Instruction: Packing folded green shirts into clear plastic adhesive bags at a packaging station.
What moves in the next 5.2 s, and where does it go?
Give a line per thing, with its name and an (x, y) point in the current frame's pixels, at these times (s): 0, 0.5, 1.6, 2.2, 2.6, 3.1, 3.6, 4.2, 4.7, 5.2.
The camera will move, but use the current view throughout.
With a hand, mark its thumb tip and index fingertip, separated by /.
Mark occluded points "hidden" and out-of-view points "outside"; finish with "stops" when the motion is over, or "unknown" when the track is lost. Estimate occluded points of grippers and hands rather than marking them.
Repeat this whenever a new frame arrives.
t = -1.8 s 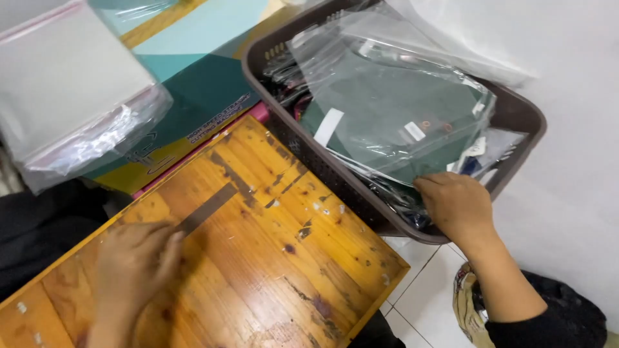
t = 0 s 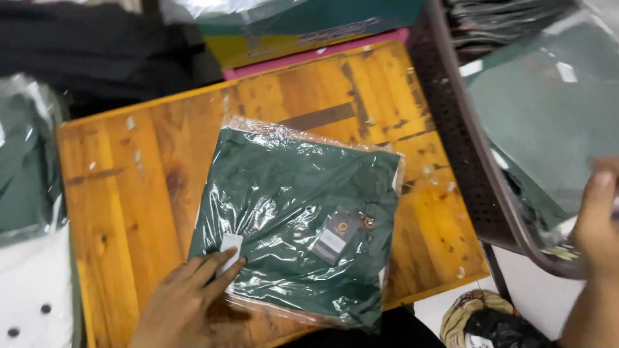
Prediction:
folded green shirt with tag: (298, 222) (294, 239) (306, 236) (300, 247) (312, 240) (304, 244) (301, 248) (296, 226) (290, 195) (290, 194)
clear plastic shirt bag: (298, 220) (286, 241) (296, 237) (293, 246) (308, 238) (297, 243) (294, 244) (280, 228) (268, 201) (279, 191)
left hand: (249, 321)/(244, 262) (224, 213)/(192, 176) (230, 222)/(194, 179) (231, 223)/(195, 178) (163, 184)/(194, 167) (176, 185)/(217, 195) (161, 192)/(193, 204) (130, 190)/(138, 216) (124, 215)/(121, 196) (151, 248)/(137, 184)

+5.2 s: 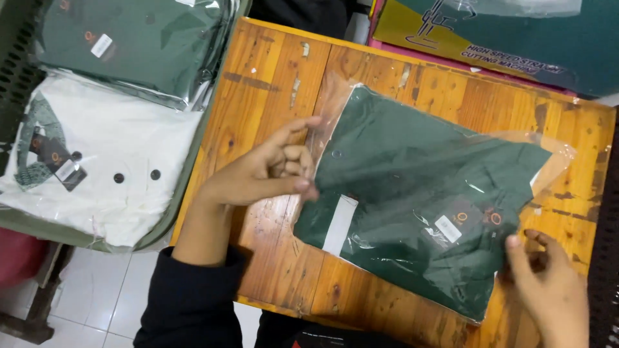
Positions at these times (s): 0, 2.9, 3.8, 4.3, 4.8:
folded green shirt with tag: (418, 201) (366, 190) stops
clear plastic shirt bag: (421, 196) (401, 151) (318, 227) (341, 206) (368, 168)
left hand: (305, 187)/(320, 119) (174, 233)/(164, 199) (186, 248)/(154, 218) (207, 175)/(189, 203) (226, 178)/(225, 171)
right hand: (516, 239)/(528, 238) (509, 215)/(499, 209) (450, 276)/(434, 239) (414, 131)/(422, 125) (545, 110)/(538, 115)

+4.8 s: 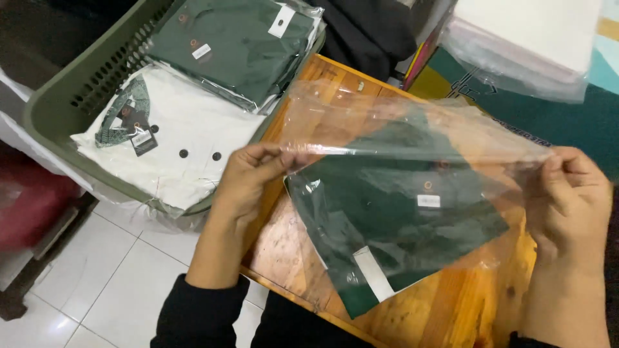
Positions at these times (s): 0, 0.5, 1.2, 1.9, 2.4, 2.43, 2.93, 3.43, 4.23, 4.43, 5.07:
clear plastic shirt bag: (406, 179) (411, 198) (415, 209) (407, 209) (408, 224) (412, 228) (378, 259) (295, 266) (25, 172) outside (89, 203)
white plastic carrier bag: (34, 162) (34, 162) (34, 162) (34, 162) (34, 162) (34, 162) (34, 162) (34, 162) (75, 201) (54, 198) (4, 189)
left hand: (294, 162)/(295, 156) (301, 218)/(310, 202) (329, 176)/(329, 194) (377, 181)/(391, 153) (361, 176)/(364, 166) (361, 169)/(361, 170) (305, 305)/(314, 237) (164, 260)/(168, 249) (94, 197)/(90, 194) (117, 203)/(121, 197) (45, 178)/(27, 150)
right hand: (551, 161)/(545, 164) (535, 274)/(510, 229) (500, 237)/(510, 231) (464, 206)/(465, 175) (485, 228)/(488, 219) (489, 234)/(491, 232) (444, 316)/(434, 282) (423, 287)/(404, 245) (78, 194)/(89, 213) (59, 219)/(43, 215) (138, 209)/(117, 200)

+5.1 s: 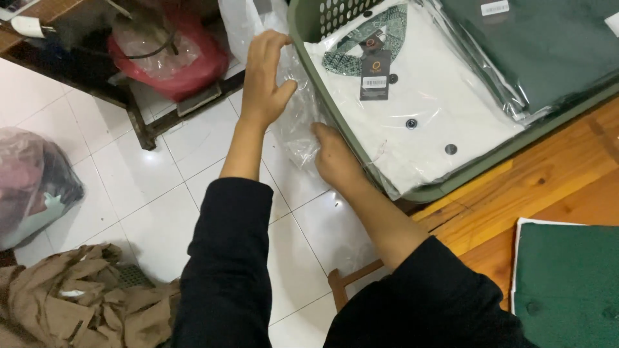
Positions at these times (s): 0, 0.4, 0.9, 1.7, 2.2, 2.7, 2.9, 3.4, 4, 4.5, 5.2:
folded green shirt with tag: (571, 282) (571, 282) (571, 282) (571, 282) (571, 282) (571, 282) (571, 282) (571, 282) (571, 282) (571, 282) (600, 318)
clear plastic shirt bag: (300, 121) (299, 113) (291, 114) (305, 118) (311, 127) (298, 106) (298, 102) hidden hidden hidden hidden
white plastic carrier bag: (271, 82) (272, 55) (275, 81) (267, 55) (263, 45) (264, 53) (265, 48) (268, 52) (274, 55) (268, 41) (351, 44)
left hand: (290, 83)/(294, 46) (290, 87)/(292, 82) (275, 103)/(268, 103) (306, 86)/(296, 92) (318, 97)/(312, 99) (297, 97)/(290, 90) (285, 87)/(287, 78) (313, 81)/(311, 82) (307, 114)/(301, 115) (305, 81)/(303, 80) (584, 305)/outside
right hand: (327, 147)/(309, 125) (337, 124)/(331, 104) (328, 136)/(326, 116) (312, 145)/(329, 133) (336, 140)/(337, 126) (317, 153)/(327, 120) (323, 148)/(322, 116) (325, 165)/(330, 146) (318, 162)/(327, 139) (308, 183)/(297, 162) outside

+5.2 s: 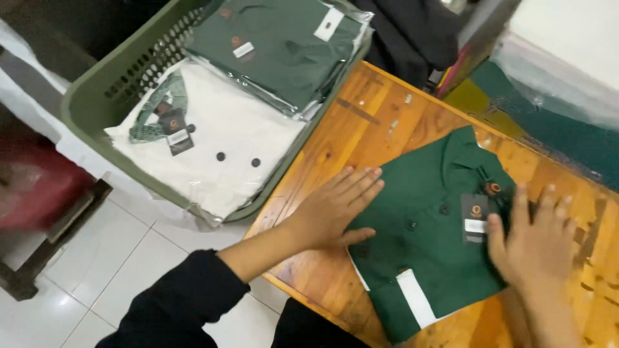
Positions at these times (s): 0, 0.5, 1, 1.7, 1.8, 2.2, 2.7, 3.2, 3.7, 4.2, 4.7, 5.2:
folded green shirt with tag: (430, 230) (482, 278) (465, 273) (469, 276) (468, 277) (458, 273) (456, 278) (446, 275) (446, 272) (470, 277) (465, 268) (465, 268)
left hand: (373, 232)/(377, 184) (411, 314)/(411, 300) (465, 186)/(467, 169) (466, 166)/(467, 158) (458, 168)/(462, 156) (440, 166)/(458, 147) (595, 216)/(575, 200) (590, 213)/(572, 206) (593, 216)/(572, 213) outside/(617, 211) (484, 206)/(479, 162) (442, 344)/(432, 266)
right hand: (488, 214)/(521, 185) (536, 275)/(561, 226) (535, 206)/(541, 198) (615, 217)/(593, 204) (609, 226)/(605, 210) (596, 219)/(601, 208) (562, 266)/(570, 267) (565, 268)/(557, 274) (574, 263)/(561, 262) (604, 267)/(618, 256) (565, 241)/(589, 214) (513, 343)/(543, 316)

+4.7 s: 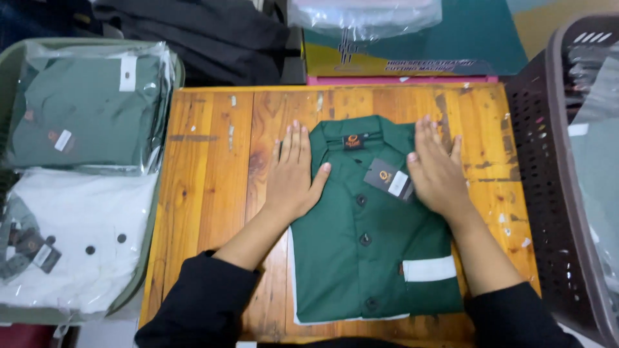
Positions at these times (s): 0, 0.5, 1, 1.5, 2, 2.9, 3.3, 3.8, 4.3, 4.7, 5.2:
left hand: (328, 166)/(306, 129) (344, 310)/(307, 246) (349, 291)/(340, 241) (368, 268)/(359, 216) (368, 268)/(355, 213) (367, 269)/(354, 214) (367, 269)/(354, 213) (365, 268)/(334, 205) (366, 270)/(360, 221) (365, 271)/(363, 224) (357, 281)/(386, 253)
right hand: (413, 156)/(420, 121) (406, 272)/(422, 232) (396, 259)/(396, 246) (368, 234)/(363, 231) (369, 238)/(360, 234) (367, 234)/(360, 230) (364, 235)/(361, 231) (358, 233)/(350, 227) (432, 213)/(425, 215) (420, 275)/(430, 257) (409, 293)/(389, 257)

